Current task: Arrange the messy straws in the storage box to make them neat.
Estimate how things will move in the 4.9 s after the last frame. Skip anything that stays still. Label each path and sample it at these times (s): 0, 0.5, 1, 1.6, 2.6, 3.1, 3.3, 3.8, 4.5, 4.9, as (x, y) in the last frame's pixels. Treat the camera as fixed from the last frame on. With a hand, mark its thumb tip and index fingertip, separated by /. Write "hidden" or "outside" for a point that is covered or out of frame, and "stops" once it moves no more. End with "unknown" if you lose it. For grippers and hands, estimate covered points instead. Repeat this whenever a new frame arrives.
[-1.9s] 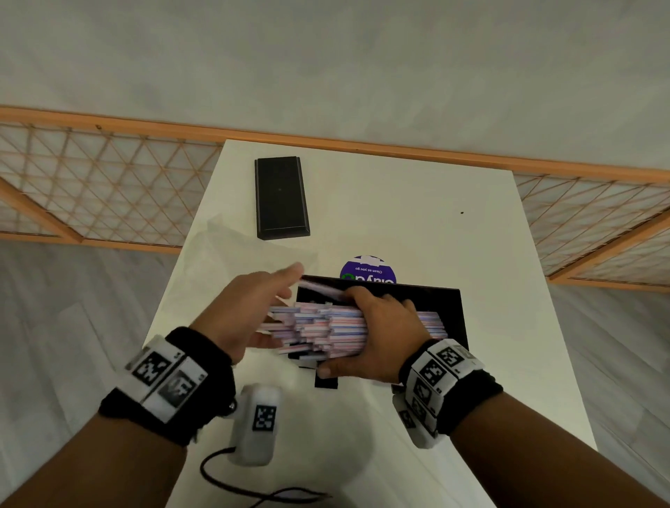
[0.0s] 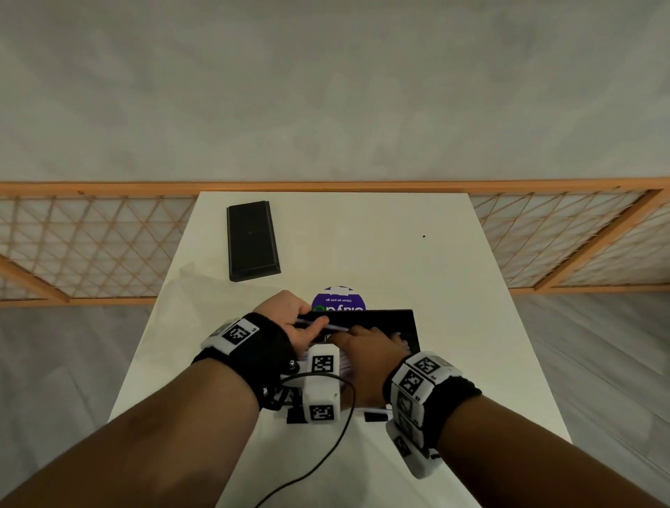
bundle of pastel striped straws: (341, 348) (329, 357) (309, 360) (302, 356) (303, 346) (318, 346) (319, 345) (313, 342) (315, 345) (325, 346)
left hand: (316, 298)/(317, 308) (304, 300)/(296, 297) (288, 301)/(294, 302) (236, 288)/(242, 305) (262, 289)/(263, 289) (225, 304)/(235, 308) (226, 304)/(230, 308) (234, 318)/(230, 314) (263, 300)/(230, 290) (254, 296)/(238, 292)
right hand: (325, 406)/(326, 342) (316, 401)/(327, 335) (307, 333)/(315, 305) (302, 409)/(322, 328) (277, 390)/(303, 326) (311, 401)/(327, 365) (304, 406)/(312, 356) (271, 404)/(296, 353) (262, 393)/(302, 350) (298, 407)/(328, 365)

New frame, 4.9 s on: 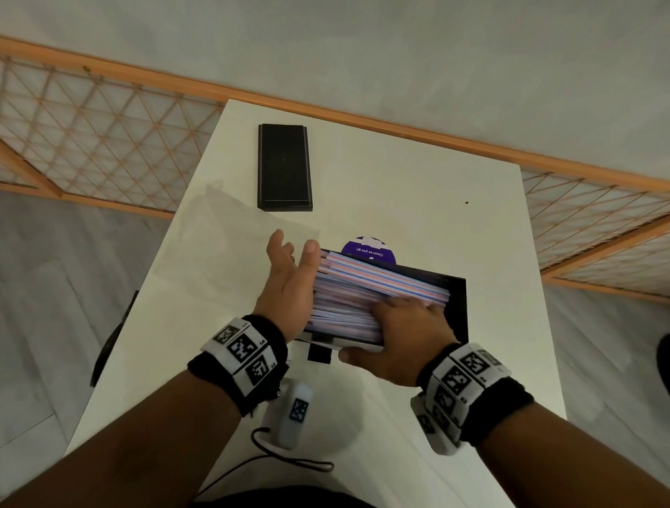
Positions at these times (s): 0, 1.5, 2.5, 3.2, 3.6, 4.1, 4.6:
bundle of pastel striped straws: (375, 299) (383, 311) (379, 304) (373, 301) (377, 304) (380, 307) (388, 311)
left hand: (315, 232)/(285, 223) (318, 247)/(301, 237) (314, 239)/(304, 238) (289, 226)/(295, 213) (325, 242)/(306, 223) (337, 282)/(342, 292) (339, 261)/(355, 276)
right hand: (340, 354)/(365, 316) (380, 380)/(376, 376) (320, 349)/(341, 304) (321, 304)/(347, 300) (325, 314)/(333, 309) (339, 354)/(365, 310) (367, 358)/(381, 306)

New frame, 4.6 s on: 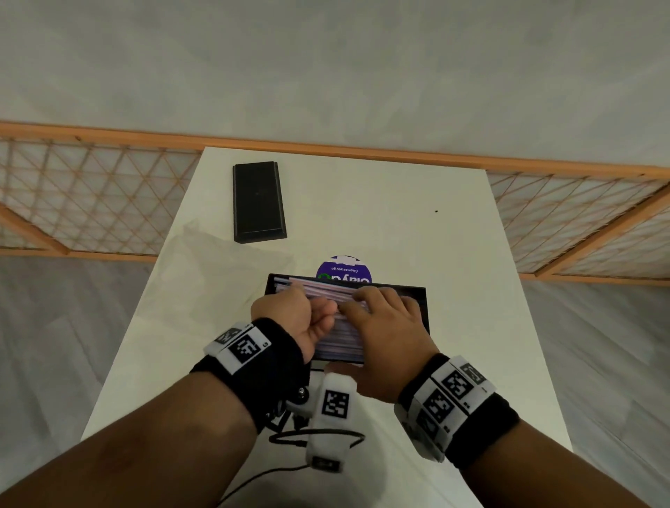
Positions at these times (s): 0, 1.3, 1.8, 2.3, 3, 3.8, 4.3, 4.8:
bundle of pastel striped straws: (345, 323) (331, 325) (338, 326) (330, 332) (341, 340) stops
left hand: (297, 281)/(310, 293) (274, 249)/(269, 244) (279, 281)/(282, 266) (306, 297)/(297, 270) (333, 384)/(333, 324) (340, 384)/(343, 322) (335, 369)/(341, 315) (330, 387)/(329, 322)
right hand: (324, 370)/(340, 319) (316, 344)/(347, 317) (292, 379)/(322, 312) (308, 383)/(334, 316) (322, 389)/(337, 329) (327, 390)/(339, 336) (351, 389)/(364, 333) (331, 397)/(347, 324)

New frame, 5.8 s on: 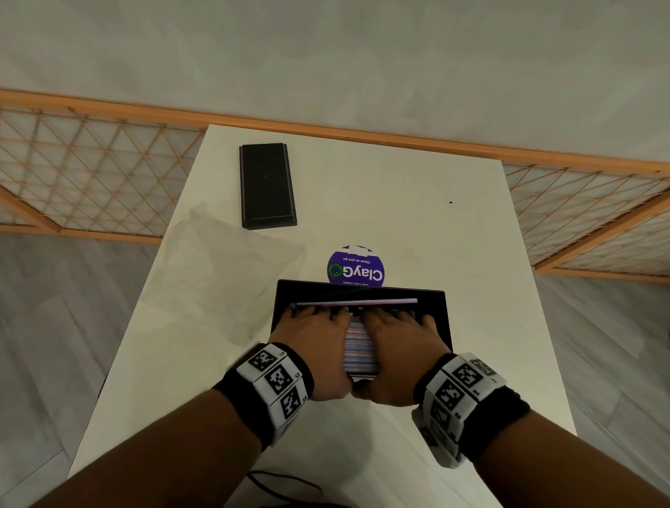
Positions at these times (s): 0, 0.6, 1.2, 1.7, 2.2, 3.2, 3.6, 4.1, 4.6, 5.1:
left hand: (356, 377)/(348, 315) (354, 376)/(345, 325) (354, 379)/(344, 330) (343, 375)/(343, 327) (344, 376)/(343, 325) (335, 379)/(333, 339) (340, 377)/(350, 332) (344, 379)/(336, 346) (344, 381)/(331, 348) (350, 385)/(353, 338)
right hand: (346, 387)/(358, 315) (345, 381)/(357, 329) (342, 386)/(353, 323) (351, 387)/(362, 338) (352, 389)/(359, 335) (371, 387)/(368, 350) (368, 389)/(358, 341) (356, 388)/(362, 360) (354, 390)/(362, 355) (356, 389)/(356, 365)

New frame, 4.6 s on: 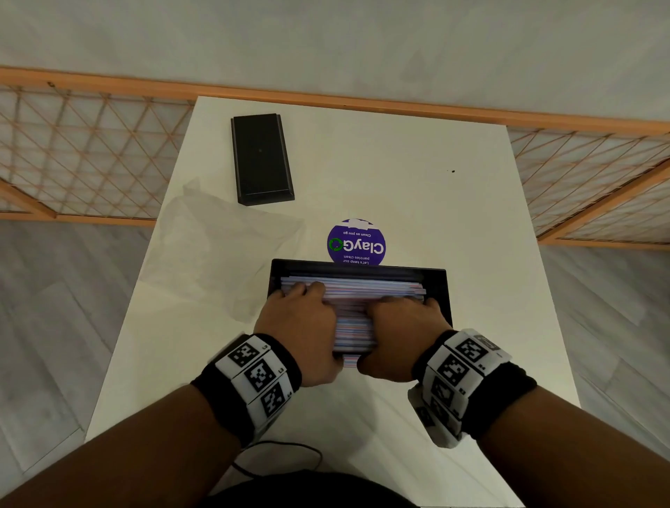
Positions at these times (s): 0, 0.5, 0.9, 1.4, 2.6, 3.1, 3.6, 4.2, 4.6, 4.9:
left hand: (347, 352)/(333, 320) (354, 355)/(356, 310) (355, 356)/(336, 320) (355, 357)/(338, 324) (345, 352)/(334, 318) (346, 353)/(332, 324) (344, 353)/(340, 319) (342, 355)/(336, 323) (343, 356)/(343, 323) (338, 353)/(327, 333)
right hand: (357, 360)/(365, 326) (360, 359)/(358, 336) (368, 364)/(367, 330) (367, 361)/(361, 330) (367, 363)/(365, 339) (367, 364)/(366, 339) (369, 364)/(359, 335) (367, 366)/(355, 338) (360, 367)/(352, 341) (365, 366)/(369, 345)

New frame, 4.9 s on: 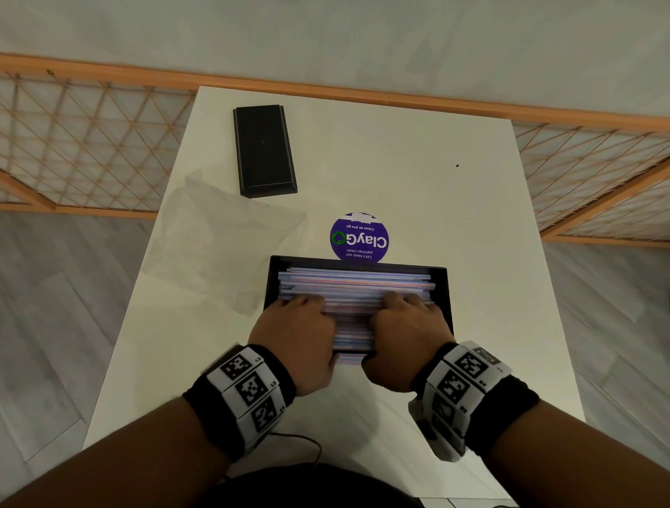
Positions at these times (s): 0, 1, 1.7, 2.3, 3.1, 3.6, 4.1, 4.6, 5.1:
bundle of pastel striped straws: (355, 306) (355, 303) (354, 304) (354, 302) (355, 302) (356, 301) (354, 302) (355, 284) (354, 293)
black storage box: (358, 306) (357, 305) (356, 305) (356, 305) (358, 305) (358, 305) (357, 307) (358, 290) (361, 292)
left hand: (342, 346)/(331, 325) (345, 350)/(351, 322) (337, 348)/(327, 332) (335, 351)/(327, 340) (337, 347)/(339, 336) (332, 351)/(327, 334) (340, 350)/(324, 351) (347, 332)/(333, 326) (348, 337)/(328, 238)
right hand: (368, 358)/(372, 337) (372, 357)/(369, 336) (363, 355)/(381, 344) (374, 356)/(377, 351) (369, 356)/(362, 346) (373, 355)/(371, 350) (371, 358)/(369, 357) (373, 341)/(372, 334) (330, 352)/(347, 287)

